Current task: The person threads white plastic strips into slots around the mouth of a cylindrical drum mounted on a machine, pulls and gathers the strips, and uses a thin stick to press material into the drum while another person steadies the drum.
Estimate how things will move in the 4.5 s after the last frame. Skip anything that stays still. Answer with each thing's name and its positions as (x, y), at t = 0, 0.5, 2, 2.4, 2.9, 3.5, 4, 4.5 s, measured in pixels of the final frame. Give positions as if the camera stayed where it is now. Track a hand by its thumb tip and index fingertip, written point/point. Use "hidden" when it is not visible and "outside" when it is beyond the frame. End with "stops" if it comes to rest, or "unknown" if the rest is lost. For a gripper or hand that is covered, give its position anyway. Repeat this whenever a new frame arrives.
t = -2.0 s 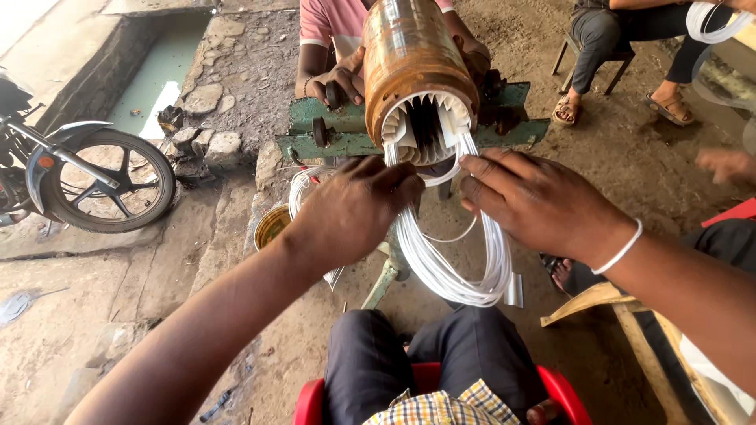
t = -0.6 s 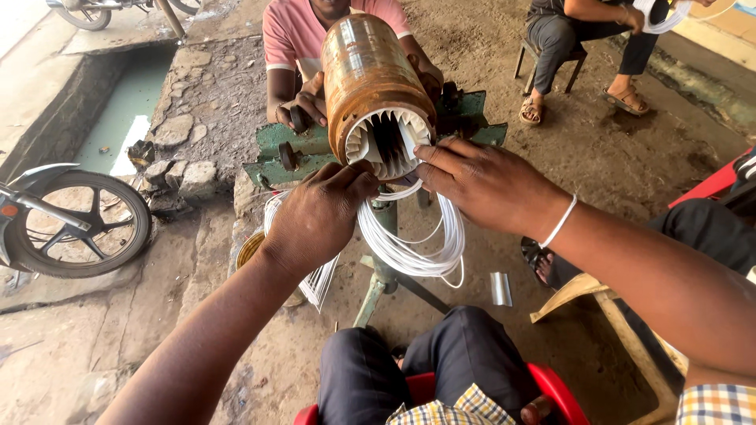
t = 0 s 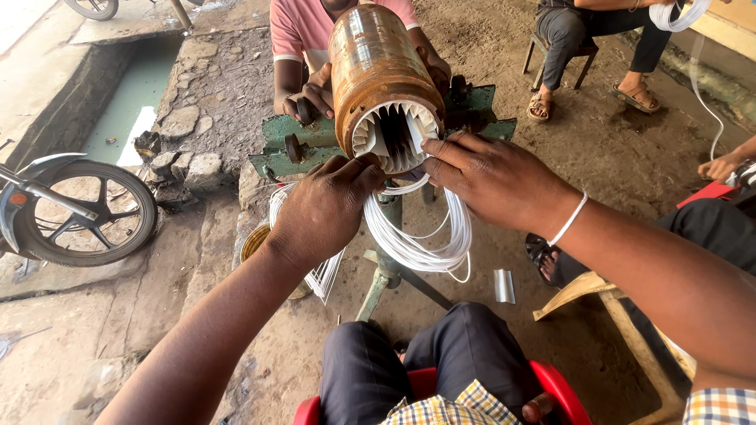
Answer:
coil of white plastic strips: (419, 251) (418, 251) (432, 255) (432, 252) (439, 253) (439, 253) (449, 265) (449, 280)
left hand: (367, 191)/(378, 178) (368, 190)/(380, 172) (374, 215)/(390, 200) (378, 209)/(390, 193) (382, 208)/(394, 187) (380, 209)/(394, 188) (387, 214)/(400, 196) (385, 214)/(402, 195)
right hand: (447, 185)/(432, 166) (445, 185)/(431, 164) (466, 199)/(446, 177) (462, 198)/(445, 175) (469, 197)/(450, 175) (471, 196)/(450, 174) (483, 211)/(463, 187) (477, 209)/(457, 181)

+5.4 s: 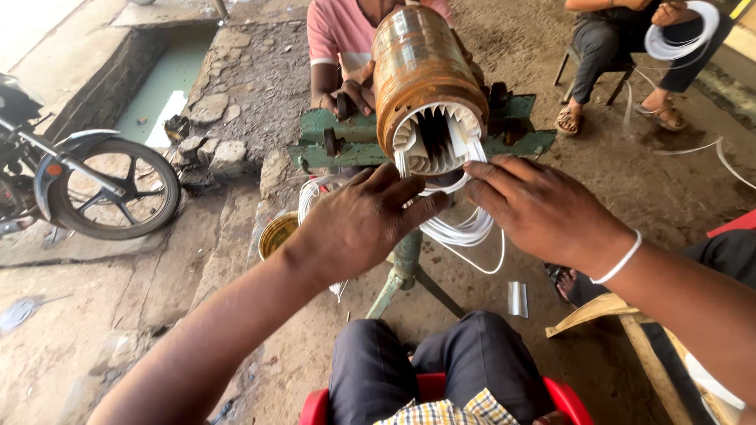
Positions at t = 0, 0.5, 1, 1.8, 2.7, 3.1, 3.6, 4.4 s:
coil of white plastic strips: (455, 229) (469, 232) (468, 256) (455, 196) (441, 194) (437, 198) (446, 198) (418, 201)
left hand: (404, 222)/(440, 197) (418, 226)/(437, 202) (425, 223)/(436, 202) (430, 209)/(445, 184) (418, 201)/(428, 188) (426, 206)/(424, 200) (430, 212)/(424, 187) (401, 204)/(407, 198)
right hand: (493, 211)/(479, 185) (508, 220)/(488, 195) (505, 214)/(490, 184) (463, 205)/(463, 196) (457, 202)/(459, 198) (455, 208)/(456, 200) (465, 207)/(461, 181) (431, 217)/(435, 197)

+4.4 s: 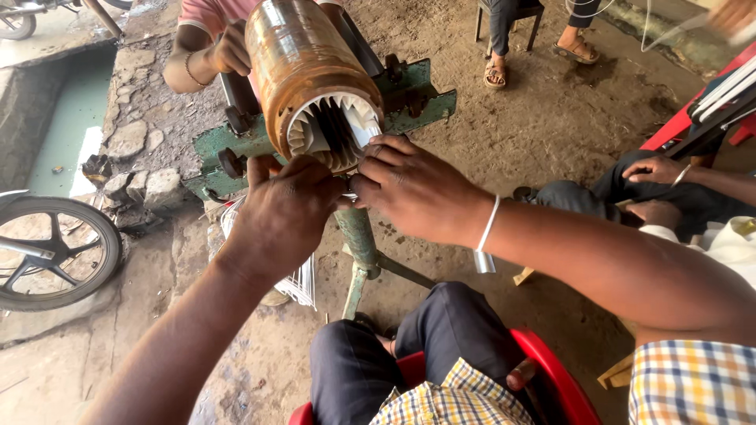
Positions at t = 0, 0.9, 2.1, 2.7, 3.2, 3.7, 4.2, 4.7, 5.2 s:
coil of white plastic strips: (348, 195) (373, 189) hidden hidden hidden hidden (354, 172) (354, 172) (362, 164)
thin wooden stick: hidden hidden hidden outside outside outside (581, 324) (497, 301) (468, 226)
left hand: (332, 203)/(337, 194) (365, 205)/(357, 177) unknown
right hand: (364, 208)/(363, 187) (392, 194)/(383, 172) outside outside outside unknown

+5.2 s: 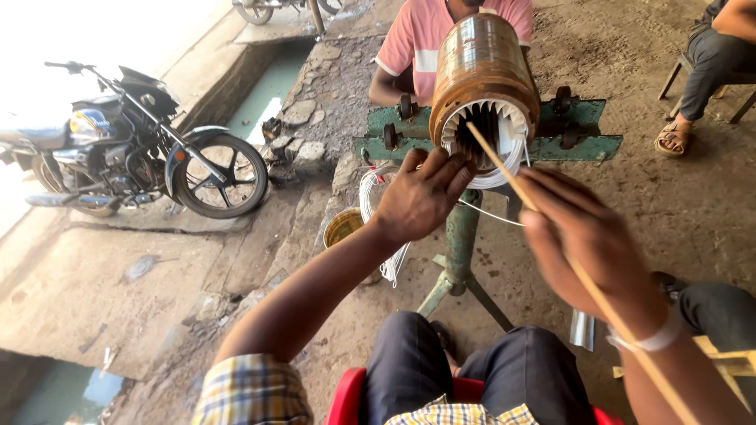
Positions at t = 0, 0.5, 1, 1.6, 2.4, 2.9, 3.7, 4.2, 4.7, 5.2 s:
coil of white plastic strips: (489, 177) (471, 184) stops
thin wooden stick: (579, 269) (544, 283) (522, 282) (503, 292) (479, 274) (433, 272) (408, 255) (415, 231) (421, 203) (421, 201)
left hand: (455, 189)/(472, 158) (449, 191)/(459, 152) (434, 153)/(410, 99) (433, 150)/(417, 103) (441, 148)/(429, 104) (431, 140)/(427, 102) (443, 75)/(460, 68) (450, 81)/(469, 71) (449, 86)/(468, 70) (444, 94)/(462, 73)
right hand: (527, 214)/(521, 183) (486, 203)/(483, 171) (476, 206)/(478, 173) (457, 200)/(462, 174) (457, 179)/(460, 157) (438, 171)/(447, 148) (414, 190)/(438, 170) (419, 185)/(437, 172) (427, 176)/(438, 165) (425, 169)/(438, 150)

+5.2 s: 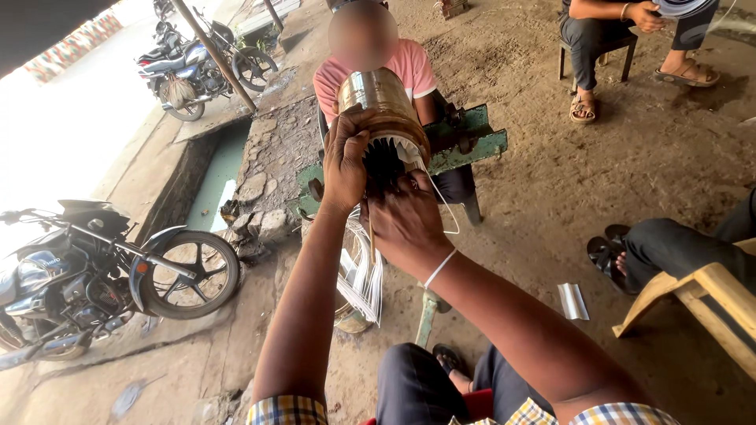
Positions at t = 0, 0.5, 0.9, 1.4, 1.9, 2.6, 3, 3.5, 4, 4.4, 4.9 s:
coil of white plastic strips: (385, 212) (385, 212) (385, 212) (385, 212) (385, 212) (385, 212) (385, 212) (385, 212) (385, 212) (385, 212) (425, 173)
thin wooden stick: (372, 236) (394, 209) (419, 193) (418, 165) (536, 215) (477, 299) (503, 329) (520, 352) (578, 320) (605, 268) (524, 146)
left hand: (359, 136)/(370, 115) (370, 131)/(378, 111) (379, 129)/(389, 107) (378, 123)/(381, 104) (391, 193)/(377, 161) (465, 311)/(464, 298) (497, 335)/(493, 331) (515, 365)/(514, 361) (521, 377)/(516, 370) (525, 321)/(515, 304) (477, 184)/(476, 160)
right hand: (365, 206)/(371, 186) (375, 198)/(395, 199) (386, 178)/(401, 173) (409, 158)/(419, 150) (517, 222)/(505, 213) (490, 301)/(487, 291) (510, 328)/(510, 318) (526, 355)/(533, 356) (582, 328)/(569, 315) (613, 282)/(607, 272) (542, 169)/(532, 148)

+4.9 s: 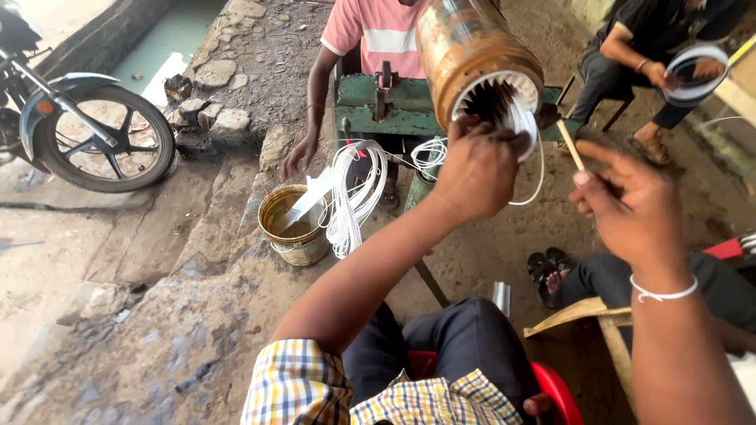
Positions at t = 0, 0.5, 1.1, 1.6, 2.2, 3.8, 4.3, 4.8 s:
thin wooden stick: (572, 149) (543, 112) (548, 112) (543, 112) hidden hidden hidden hidden
left hand: (514, 167)/(523, 144) (529, 164)/(541, 143) (536, 167)/(545, 157) (536, 171)/(548, 161) (543, 168)/(551, 146) unknown
right hand: (578, 176)/(576, 154) (552, 127)/(559, 117) (559, 122)/(567, 113) (557, 121)/(565, 115) (556, 127)/(566, 113) outside outside outside

